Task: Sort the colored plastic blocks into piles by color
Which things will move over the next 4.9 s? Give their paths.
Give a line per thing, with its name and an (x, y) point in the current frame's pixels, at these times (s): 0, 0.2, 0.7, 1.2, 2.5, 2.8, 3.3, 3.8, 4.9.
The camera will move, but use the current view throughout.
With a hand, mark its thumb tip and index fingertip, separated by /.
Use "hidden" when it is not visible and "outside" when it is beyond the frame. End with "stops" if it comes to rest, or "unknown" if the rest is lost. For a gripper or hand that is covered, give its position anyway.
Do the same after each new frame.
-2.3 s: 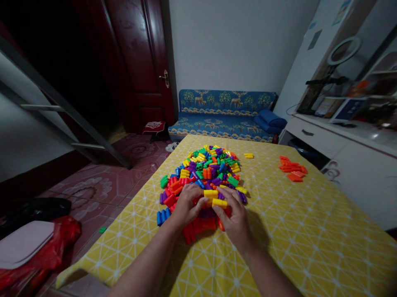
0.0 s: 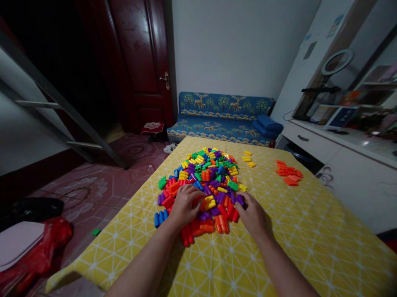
purple blocks: (240, 200) (241, 199) (241, 202) (269, 197) (309, 195) (312, 198) stops
yellow block: (210, 201) (210, 201) (210, 201) (210, 201) (210, 201) (210, 201) (208, 205) (209, 205) (244, 186)
left hand: (202, 199)/(207, 197) (202, 199)/(207, 197) (201, 199)/(207, 198) (202, 199)/(206, 198) (201, 198)/(206, 198) (209, 204)/(208, 198) (202, 204)/(207, 199) (213, 220)/(215, 209) (204, 200)/(212, 198)
right hand: (239, 202)/(237, 194) (238, 197)/(236, 194) (234, 199)/(235, 199) (264, 194)/(264, 192) (303, 204)/(298, 199) (251, 201)/(246, 198) (216, 201)/(214, 194) (224, 197)/(222, 194) (246, 188)/(246, 185)

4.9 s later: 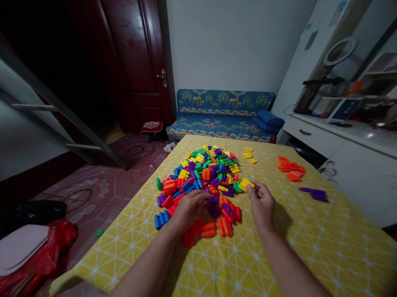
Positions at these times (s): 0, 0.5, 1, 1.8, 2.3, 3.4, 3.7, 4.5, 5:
yellow block: (246, 184) (253, 163) stops
yellow block: (245, 186) (245, 186) (245, 188) (270, 180) (261, 155) stops
purple block: (228, 210) (228, 210) (228, 210) (228, 210) (228, 210) (248, 198) (307, 203) (306, 193) (306, 193)
left hand: (205, 200)/(214, 197) (204, 198)/(213, 197) (202, 204)/(213, 195) (200, 205)/(213, 196) (202, 203)/(213, 194) (218, 214)/(219, 214) (214, 208)/(214, 209) (198, 197)/(201, 183) (195, 193)/(199, 187)

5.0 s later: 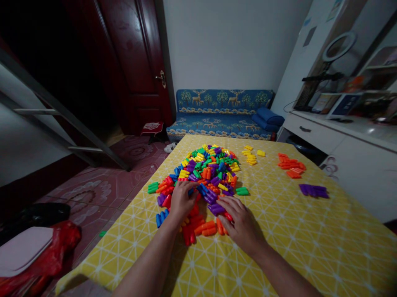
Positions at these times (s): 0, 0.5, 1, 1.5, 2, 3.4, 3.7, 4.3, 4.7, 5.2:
blue block: hidden (205, 192) (209, 203) (209, 201) (221, 207) (250, 166) (249, 162) (247, 185) (248, 192) (248, 192)
purple block: (216, 209) (216, 209) (216, 209) (216, 209) hidden (223, 209) (223, 209) (222, 211) (222, 211) (214, 199)
left hand: (196, 191)/(199, 186) (202, 201)/(208, 183) (201, 207)/(211, 197) (201, 204)/(205, 198) (211, 207)/(214, 204) (214, 204)/(219, 203) (213, 204)/(219, 203) (210, 200)/(214, 201) (198, 192)/(201, 191) (166, 181)/(156, 175)
right hand: (222, 215)/(216, 202) (222, 214)/(217, 202) (223, 213)/(216, 201) (222, 213)/(218, 198) (224, 213)/(219, 196) (251, 169)/(247, 163) (249, 164)/(246, 158) (247, 186)/(241, 177) (231, 214)/(227, 195) (217, 216)/(215, 192)

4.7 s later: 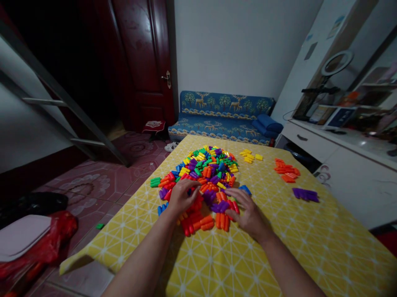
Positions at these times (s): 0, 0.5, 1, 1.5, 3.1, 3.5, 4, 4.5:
purple block: (220, 207) (213, 196) (217, 196) (218, 193) hidden (308, 198) stops
orange block: hidden hidden hidden hidden (201, 192) (218, 197) (249, 185) (271, 177)
left hand: (199, 188)/(202, 187) (168, 177)/(159, 170) (189, 181)/(190, 176) (207, 201)/(211, 183) (206, 194)/(208, 190) (213, 200)/(215, 197) (202, 185)/(204, 182) (200, 186)/(202, 178)
right hand: (228, 210)/(225, 192) (214, 212)/(214, 189) (217, 209)/(216, 186) (223, 202)/(219, 186) unknown

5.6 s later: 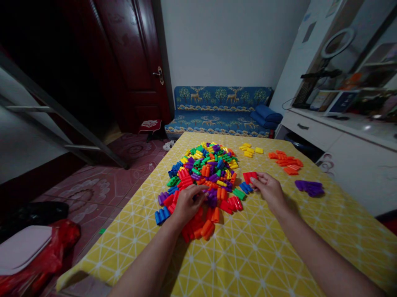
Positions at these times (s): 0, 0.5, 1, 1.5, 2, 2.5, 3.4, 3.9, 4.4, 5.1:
blue block: (246, 188) (246, 188) (246, 188) (246, 188) (246, 188) (246, 188) (251, 191) (220, 196) hidden hidden
red block: (250, 177) (267, 182) (296, 201) (341, 224) (336, 224) (321, 207) (329, 212) stops
red block: hidden hidden hidden hidden hidden hidden (186, 185) (189, 184) (213, 197) (249, 189)
left hand: (206, 194)/(209, 190) (205, 193)/(209, 192) (205, 194)/(209, 192) (206, 193)/(209, 193) (204, 193)/(209, 193) (204, 193)/(209, 192) (190, 183)/(192, 178) (191, 187)/(189, 177) (208, 196)/(211, 196) (197, 193)/(198, 185)
right hand: (249, 178)/(252, 176) (267, 182)/(271, 180) (296, 197)/(295, 195) (336, 211)/(331, 210) (317, 202)/(316, 200) (320, 208)/(314, 199) (249, 193)/(251, 186) (223, 203)/(221, 187) (214, 204)/(216, 183) (248, 185)/(246, 184)

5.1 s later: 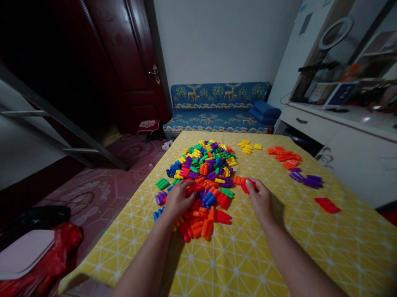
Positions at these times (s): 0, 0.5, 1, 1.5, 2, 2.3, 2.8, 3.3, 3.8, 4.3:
red block: (247, 186) (262, 183) (283, 190) (314, 201) stops
red block: (193, 188) (196, 180) (191, 179) (205, 188) (224, 192) (235, 194) hidden hidden hidden hidden
blue block: hidden hidden hidden hidden hidden hidden (203, 207) (205, 211) (206, 197) (213, 190)
left hand: (195, 192)/(196, 184) (191, 184)/(194, 178) (189, 181)/(191, 177) (202, 189)/(204, 187) (187, 180)/(189, 186) (172, 181)/(166, 177) (190, 191)/(184, 173) (195, 201)/(195, 181) (194, 199)/(196, 181) (197, 193)/(194, 182)
right hand: (246, 182)/(245, 180) (261, 183)/(264, 181) unknown

